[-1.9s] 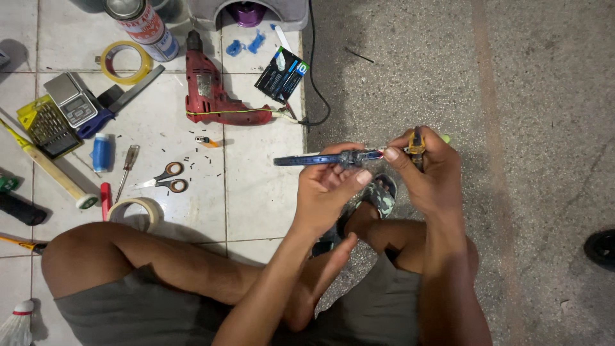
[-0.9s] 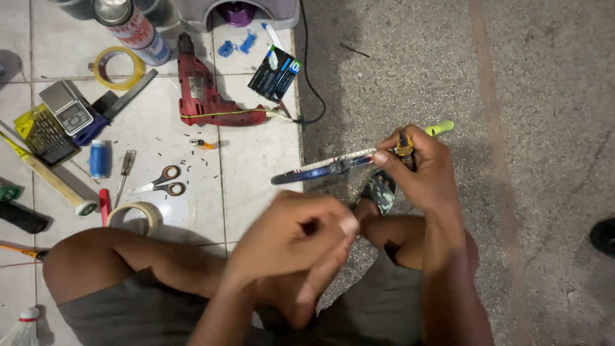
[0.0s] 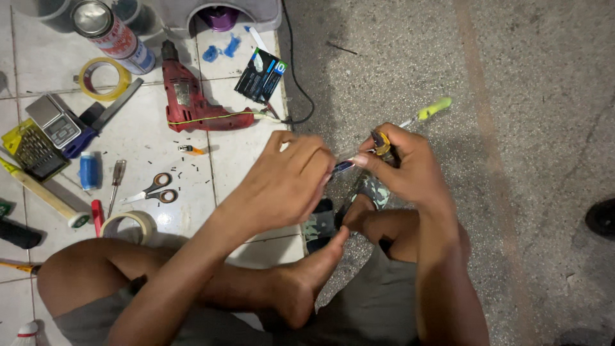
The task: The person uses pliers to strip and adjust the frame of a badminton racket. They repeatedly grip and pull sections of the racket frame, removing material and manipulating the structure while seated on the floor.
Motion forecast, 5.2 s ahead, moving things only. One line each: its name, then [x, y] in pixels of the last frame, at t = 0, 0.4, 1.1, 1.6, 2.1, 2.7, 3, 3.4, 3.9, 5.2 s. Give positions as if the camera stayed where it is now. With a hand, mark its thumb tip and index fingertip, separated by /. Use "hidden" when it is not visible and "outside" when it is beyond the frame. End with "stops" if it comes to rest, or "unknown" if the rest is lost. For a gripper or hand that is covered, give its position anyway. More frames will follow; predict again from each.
badminton racket with neon green grip: [346, 164] [347, 151] [342, 150] [349, 148] [340, 163] [337, 170] [339, 168] [341, 183] [348, 157] [349, 164]
yellow and black cutting tool: [382, 146] [387, 137] [389, 140] [397, 135] [384, 144] [378, 149] [380, 148] [382, 158] [391, 141] [392, 146]
crumpled clear tape wrap: [326, 164] [331, 156] [319, 152] [327, 152] [325, 162] [322, 175] [324, 176] [321, 195] hidden [327, 167]
left hand: [323, 174]/[327, 170] [321, 169]/[320, 173] [321, 127]/[325, 128] [308, 220]/[323, 224] [320, 158]/[321, 177] [325, 168]/[331, 196] [324, 167]/[331, 173] [328, 180]/[349, 176] [327, 171]/[336, 163] [326, 151]/[332, 151]
right hand: [355, 159]/[364, 153] [358, 146]/[365, 142] [359, 141]/[367, 143] [367, 140]/[376, 141] [354, 155]/[363, 150] [349, 161]/[356, 154] [353, 156]/[358, 151] [350, 168]/[358, 159] [365, 155]/[370, 150] [367, 156]/[372, 158]

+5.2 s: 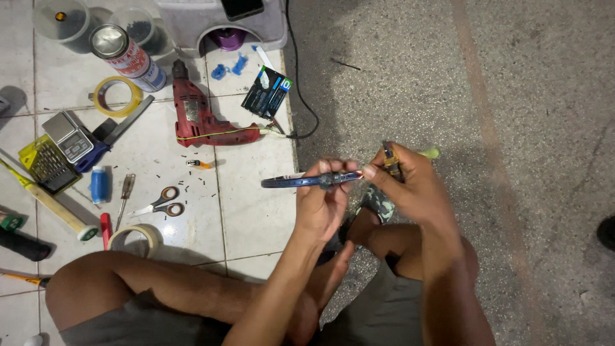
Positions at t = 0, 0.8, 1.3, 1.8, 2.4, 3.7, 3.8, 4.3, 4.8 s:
badminton racket with neon green grip: [350, 177] [345, 176] [354, 169] [352, 177] [363, 175] [356, 173] [358, 171] [361, 172] [349, 163]
yellow and black cutting tool: [391, 160] [391, 162] [399, 156] [389, 162] [404, 156] [399, 154] [400, 154] [405, 154] [389, 151]
crumpled clear tape wrap: [328, 180] [326, 178] [337, 169] [340, 174] [345, 181] [335, 179] [337, 175] [342, 177] [332, 166]
left hand: [327, 164]/[333, 164] [321, 151]/[331, 159] [343, 240]/[336, 247] [338, 172]/[335, 178] [350, 201]/[354, 204] [336, 190]/[338, 178] [334, 189]/[339, 171] [351, 198]/[345, 162] [328, 180]/[330, 179]
right hand: [367, 169]/[372, 171] [364, 171]/[371, 170] [373, 162]/[380, 165] [364, 171]/[371, 170] [373, 165]/[383, 166] [371, 165]/[382, 170] [378, 162]/[387, 171] [377, 165]/[387, 171] [367, 154]/[375, 165]

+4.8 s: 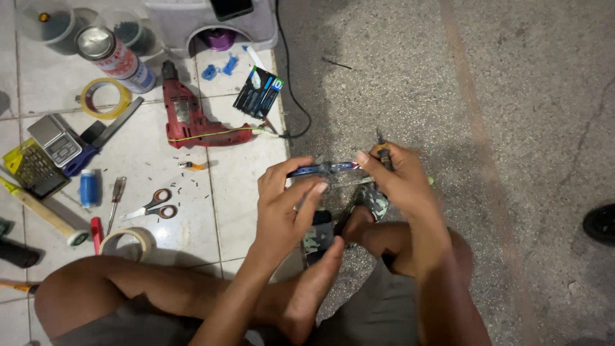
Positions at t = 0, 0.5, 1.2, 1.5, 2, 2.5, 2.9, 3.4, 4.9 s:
badminton racket with neon green grip: [344, 166] [316, 180] [308, 169] [307, 171] [308, 171] [303, 166] [302, 166] [310, 177] [300, 201]
yellow and black cutting tool: [383, 153] [349, 166] [317, 192] [310, 191] [309, 190] [298, 190] [293, 196] [330, 194] [316, 210]
crumpled clear tape wrap: [327, 169] [300, 185] [284, 175] [284, 177] [284, 178] [277, 174] [274, 174] [287, 184] [291, 207]
left hand: [323, 184]/[325, 183] [298, 204]/[298, 207] [284, 191]/[283, 195] [284, 193]/[283, 196] [284, 193]/[283, 199] [276, 187]/[276, 197] [275, 185]/[275, 194] [297, 211]/[286, 212] [289, 215]/[267, 198]
right hand: [361, 157]/[370, 168] [330, 171]/[341, 170] [322, 202]/[308, 204] [315, 203]/[305, 209] [309, 202]/[298, 196] [297, 206]/[299, 208] [299, 211]/[295, 213] [331, 203]/[317, 196] [331, 218]/[298, 192]

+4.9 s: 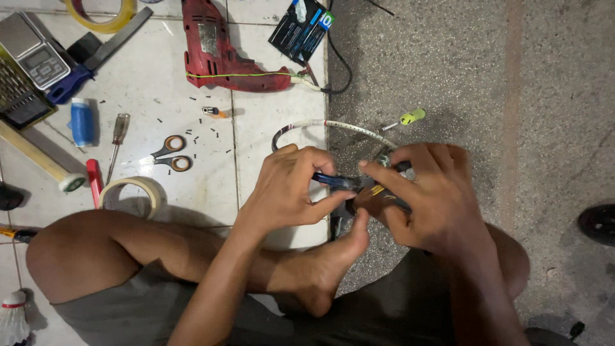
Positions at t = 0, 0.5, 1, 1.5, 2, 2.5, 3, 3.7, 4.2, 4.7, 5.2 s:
badminton racket with neon green grip: [365, 178] [364, 183] [363, 182] [365, 184] [360, 184] [369, 182] [356, 172] [362, 148] [366, 147] [363, 150] [359, 164]
yellow and black cutting tool: [382, 191] [379, 195] [380, 196] [384, 197] [374, 197] [388, 175] [404, 154] [412, 135] [409, 137] [405, 140] [402, 150]
crumpled clear tape wrap: [353, 184] [355, 188] [354, 188] [354, 188] [341, 199] [321, 193] [336, 175] [339, 151] [344, 148] [345, 138] [336, 155]
left hand: [350, 193]/[326, 169] [353, 196]/[334, 176] [353, 194]/[335, 177] [368, 209]/[335, 178] [366, 208]/[346, 185] [336, 198]/[351, 175] [329, 182]/[337, 168] [322, 147]/[336, 143] [339, 158]/[344, 156] [338, 135]/[336, 130] [334, 141]/[333, 146]
right hand: [398, 202]/[365, 167] [393, 203]/[361, 173] [395, 196]/[364, 176] [379, 197]/[362, 176] [385, 206]/[358, 186] [399, 191]/[366, 159] [375, 169]/[386, 154] [379, 137]/[393, 134] [383, 137]/[396, 140] [378, 139]/[393, 138] [376, 154]/[391, 147]

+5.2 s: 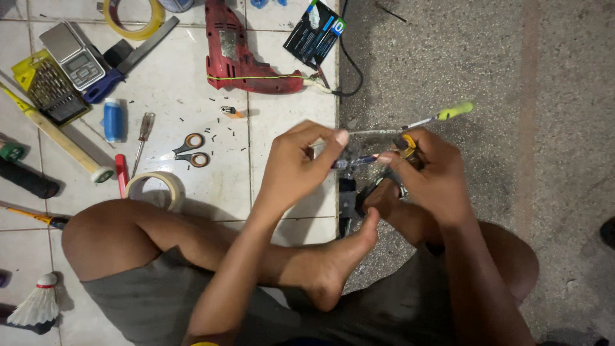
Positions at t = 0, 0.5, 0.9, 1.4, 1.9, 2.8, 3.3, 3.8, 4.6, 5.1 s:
badminton racket with neon green grip: [366, 160] [379, 152] [379, 151] [376, 149] [375, 140] [390, 145] [379, 165] [377, 176] [375, 149] [366, 152]
yellow and black cutting tool: [408, 148] [422, 147] [423, 148] [420, 149] [417, 142] [434, 142] [418, 155] [413, 166] [413, 139] [408, 146]
crumpled clear tape wrap: [344, 150] [362, 157] [362, 151] [357, 152] [355, 147] [361, 135] [357, 171] [363, 182] [359, 146] [341, 147]
left hand: [342, 137]/[341, 141] [379, 167]/[351, 168] [366, 158]/[354, 163] [358, 156]/[349, 158] [355, 149]/[351, 154] [371, 155]/[349, 123] [354, 159]/[353, 167] [352, 183]/[362, 181] [353, 157]/[364, 153] [339, 147]/[340, 141]
right hand: [383, 151]/[398, 145] [399, 147]/[408, 146] [397, 147]/[409, 149] [395, 147]/[406, 150] [392, 140]/[404, 143] [410, 141]/[421, 142] [391, 154]/[402, 146] [388, 170]/[397, 159] [393, 141]/[403, 139] [382, 148]/[398, 143]

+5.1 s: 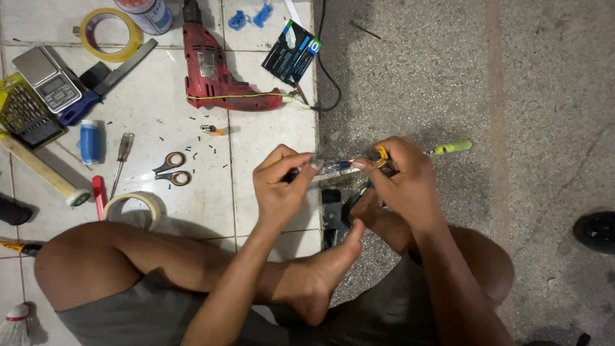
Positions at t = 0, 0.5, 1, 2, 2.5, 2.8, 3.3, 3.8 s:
badminton racket with neon green grip: [343, 166] [343, 187] [351, 180] [358, 171] [354, 180] [350, 186] [360, 205] [375, 211]
yellow and black cutting tool: [382, 159] [378, 174] [386, 165] [392, 159] [394, 167] [393, 173] [417, 202] [433, 212]
crumpled clear tape wrap: [318, 162] [331, 192] [333, 175] [345, 178] [294, 132] hidden hidden hidden
left hand: [317, 162]/[317, 157] [328, 198]/[334, 195] [337, 173]/[327, 163] [342, 184]/[347, 184] [294, 141]/[295, 142] [321, 151]/[314, 144] [351, 222]/[321, 215] [342, 230]/[332, 226]
right hand: [357, 161]/[373, 156] [351, 176]/[362, 169] [366, 166]/[374, 163] [366, 161]/[383, 158] [373, 168]/[384, 164] [369, 171]/[380, 166] [380, 195]/[397, 185] [397, 205]/[417, 193]

